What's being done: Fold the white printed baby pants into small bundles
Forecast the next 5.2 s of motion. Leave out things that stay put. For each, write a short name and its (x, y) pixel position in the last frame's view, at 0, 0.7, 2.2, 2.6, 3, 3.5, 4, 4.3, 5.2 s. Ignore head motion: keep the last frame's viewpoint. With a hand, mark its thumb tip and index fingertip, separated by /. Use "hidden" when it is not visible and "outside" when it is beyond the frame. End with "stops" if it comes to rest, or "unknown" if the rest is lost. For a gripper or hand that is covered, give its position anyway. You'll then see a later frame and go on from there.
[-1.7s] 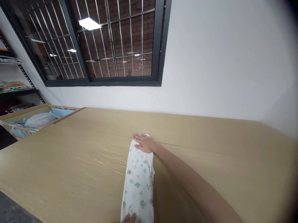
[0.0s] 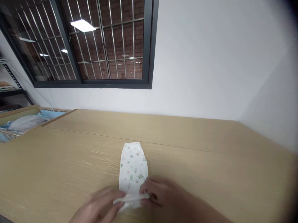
white printed baby pants: (133, 173) (133, 161) (133, 163) (133, 163) (134, 156) (133, 149) stops
right hand: (144, 200)/(142, 199) (138, 143)/(137, 142) (131, 156)/(126, 146) (136, 153)/(133, 144) (145, 172)/(141, 168) (141, 144)/(141, 139) (141, 142)/(142, 138) (135, 146)/(131, 138) (138, 149)/(137, 140)

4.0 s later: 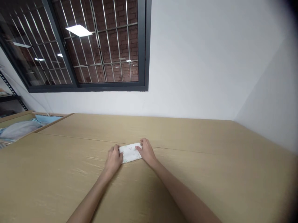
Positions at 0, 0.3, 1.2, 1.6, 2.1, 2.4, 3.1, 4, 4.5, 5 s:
white printed baby pants: (130, 153) (129, 150) (129, 152) (130, 152) (133, 149) (137, 160) (140, 155) (140, 155) (140, 155) (140, 161)
left hand: (120, 152)/(121, 148) (129, 151)/(125, 141) (130, 159)/(122, 147) (131, 162)/(127, 149) (126, 152)/(126, 150) (128, 164)/(128, 157) (146, 185)/(143, 168) (149, 189)/(144, 167) (130, 161)/(127, 164) (131, 159)/(129, 163)
right hand: (138, 146)/(139, 141) (131, 151)/(127, 143) (134, 154)/(134, 143) (136, 161)/(132, 147) (139, 144)/(141, 137) (139, 147)/(143, 142) (126, 161)/(122, 154) (138, 151)/(135, 146) (147, 143)/(145, 143) (141, 151)/(141, 150)

